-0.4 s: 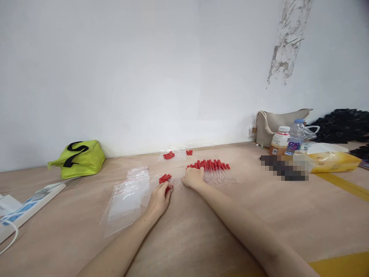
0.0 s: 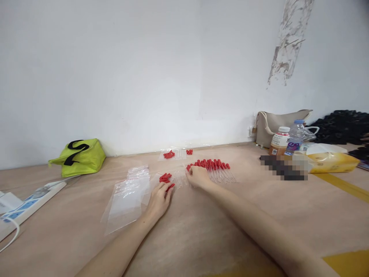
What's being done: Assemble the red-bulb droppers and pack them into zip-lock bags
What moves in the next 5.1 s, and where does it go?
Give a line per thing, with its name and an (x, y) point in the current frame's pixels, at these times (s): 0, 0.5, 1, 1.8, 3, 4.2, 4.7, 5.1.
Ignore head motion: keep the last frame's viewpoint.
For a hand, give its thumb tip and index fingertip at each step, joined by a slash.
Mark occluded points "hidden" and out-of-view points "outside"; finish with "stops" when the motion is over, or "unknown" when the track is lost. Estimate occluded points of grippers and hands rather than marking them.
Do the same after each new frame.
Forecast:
red rubber bulb: (172, 185) (183, 195) (183, 195) (184, 203) hidden hidden hidden hidden
clear dropper tube: (189, 178) (195, 193) (195, 196) (195, 202) hidden hidden hidden hidden
red rubber bulb: hidden hidden hidden hidden (164, 182) (176, 192) (181, 193) (181, 194)
clear dropper tube: hidden hidden hidden hidden hidden (192, 176) (197, 191) (194, 193)
left hand: (172, 188)/(174, 186) (186, 196)/(187, 197) (186, 197)/(188, 197) (190, 204)/(189, 206) (165, 185)/(167, 178) (176, 194)/(179, 193) (181, 196)/(185, 192) (183, 196)/(186, 193)
right hand: (189, 173)/(190, 176) (204, 195)/(198, 194) (203, 198)/(196, 197) (199, 200)/(197, 205) (186, 176)/(189, 179) (192, 175)/(193, 176) (206, 192)/(199, 192) (202, 195)/(196, 195)

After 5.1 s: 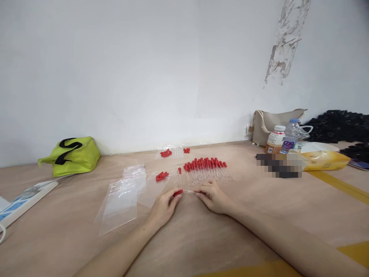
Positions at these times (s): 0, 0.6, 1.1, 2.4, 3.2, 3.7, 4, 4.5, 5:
clear zip-lock bag: (151, 190) (151, 190) (151, 190) (151, 190) (157, 196) stops
red rubber bulb: (178, 192) (183, 202) (182, 205) hidden hidden hidden hidden hidden hidden
clear dropper tube: (191, 192) (192, 199) (192, 203) hidden hidden hidden hidden hidden hidden
red rubber bulb: hidden hidden hidden hidden (159, 182) (179, 188) (182, 193) (183, 192) (182, 198)
clear dropper tube: hidden hidden hidden hidden hidden (198, 179) (199, 188) (194, 193) (193, 198)
left hand: (180, 195)/(183, 192) (184, 203)/(187, 204) (186, 206)/(188, 208) (168, 184)/(170, 175) (164, 179)/(166, 176) (181, 191)/(178, 189) (184, 196)/(187, 193) (184, 195)/(188, 195) (184, 197)/(187, 198)
right hand: (199, 194)/(192, 193) (198, 197)/(196, 200) (197, 201)/(199, 207) (184, 174)/(187, 177) (179, 176)/(181, 176) (201, 178)/(199, 179) (204, 190)/(197, 188) (202, 196)/(194, 194) (198, 201)/(196, 204)

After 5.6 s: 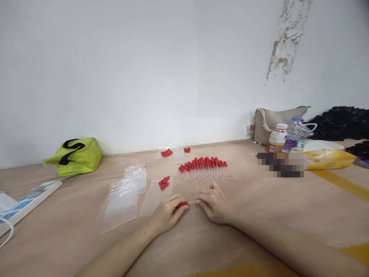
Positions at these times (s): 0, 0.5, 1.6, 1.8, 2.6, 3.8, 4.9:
red rubber bulb: (182, 205) (183, 197) hidden hidden hidden hidden hidden
red rubber bulb: hidden hidden hidden hidden (162, 184) (179, 197) (179, 199)
clear dropper tube: hidden hidden hidden hidden (183, 170) (190, 196) (189, 199)
left hand: (187, 205)/(189, 206) (183, 199)/(188, 198) (165, 185)/(163, 187) (165, 184)/(163, 185) (167, 184)/(169, 181) (182, 197)/(184, 200) (181, 200)/(183, 200)
right hand: (199, 200)/(199, 205) (195, 197)/(196, 201) (191, 170)/(193, 173) (183, 173)/(186, 174) (185, 174)/(186, 177) (200, 196)/(191, 195) (195, 199)/(195, 201)

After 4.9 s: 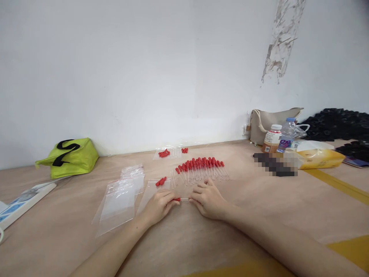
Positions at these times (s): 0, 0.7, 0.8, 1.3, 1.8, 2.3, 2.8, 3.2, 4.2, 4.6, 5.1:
red rubber bulb: (177, 199) (178, 199) (178, 198) (203, 159) hidden hidden hidden hidden hidden hidden hidden
clear dropper tube: (186, 199) (186, 198) (186, 198) (208, 168) hidden hidden hidden hidden hidden hidden hidden
red rubber bulb: hidden hidden hidden hidden hidden (157, 182) (164, 179) (182, 192) (178, 194) (181, 200) (184, 207)
clear dropper tube: hidden hidden hidden hidden hidden hidden (189, 176) (196, 190) (190, 195) (192, 200) (193, 205)
left hand: (179, 200)/(180, 201) (177, 200)/(180, 201) (175, 199)/(181, 198) (160, 185)/(160, 180) (161, 183)/(160, 179) (158, 183)/(159, 179) (162, 181)/(166, 176) (180, 194)/(185, 192) (183, 193)/(185, 193) (185, 200)/(188, 201) (187, 206)/(191, 207)
right hand: (192, 199)/(193, 201) (195, 197)/(193, 199) (193, 199)/(193, 201) (207, 165)/(209, 170) (192, 169)/(195, 172) (176, 177)/(176, 176) (193, 178)/(191, 178) (202, 193)/(197, 192) (197, 201)/(196, 203) (199, 200)/(195, 202) (198, 202)/(200, 208)

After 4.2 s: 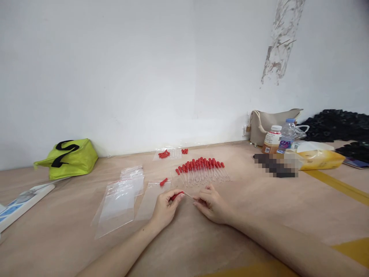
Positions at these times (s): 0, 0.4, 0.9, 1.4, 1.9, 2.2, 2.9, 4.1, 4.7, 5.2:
red rubber bulb: (178, 195) (181, 202) (184, 209) (203, 169) hidden hidden hidden hidden hidden hidden
clear dropper tube: (191, 197) (193, 202) (194, 207) (208, 178) hidden hidden hidden hidden hidden hidden
red rubber bulb: hidden hidden hidden (164, 182) (165, 180) (165, 180) (164, 182) (182, 196) (186, 206) (186, 209)
clear dropper tube: hidden hidden hidden hidden hidden hidden hidden (193, 196) (195, 203) (196, 206)
left hand: (183, 195)/(185, 194) (185, 201)/(188, 202) (188, 208)/(191, 209) (166, 187)/(167, 179) (165, 188)/(168, 184) (165, 188)/(168, 184) (165, 187)/(168, 185) (184, 198)/(188, 198) (188, 207)/(191, 210) (191, 209)/(192, 213)
right hand: (197, 203)/(196, 205) (200, 202)/(195, 204) (199, 203)/(200, 209) (210, 180)/(211, 186) (185, 172)/(188, 177) (183, 173)/(185, 177) unknown

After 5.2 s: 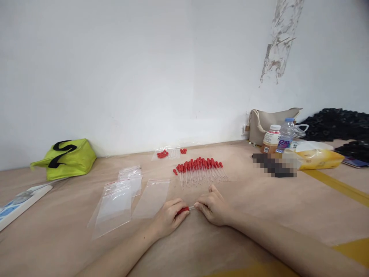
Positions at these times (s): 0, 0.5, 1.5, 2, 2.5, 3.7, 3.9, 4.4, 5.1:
clear zip-lock bag: (151, 199) (151, 199) (151, 199) (156, 212) (182, 216) (184, 213) (185, 212) (188, 207) (190, 207)
red rubber bulb: (183, 210) (181, 200) (212, 162) hidden hidden hidden hidden hidden hidden
clear dropper tube: (193, 207) (191, 199) (213, 172) hidden hidden hidden hidden hidden hidden
left hand: (188, 210)/(190, 214) (183, 203)/(186, 200) (167, 196)/(157, 186) (165, 220)/(164, 200) (187, 229)/(196, 211) (188, 224)/(193, 201) (188, 225)/(192, 198) (177, 216)/(183, 200) (177, 216)/(182, 202)
right hand: (197, 203)/(203, 211) (199, 201)/(198, 200) (211, 167)/(213, 172) (211, 179)/(213, 181) (208, 216)/(201, 209) (209, 233)/(197, 217) (213, 242)/(193, 215) (218, 233)/(203, 218) (212, 158)/(212, 158)

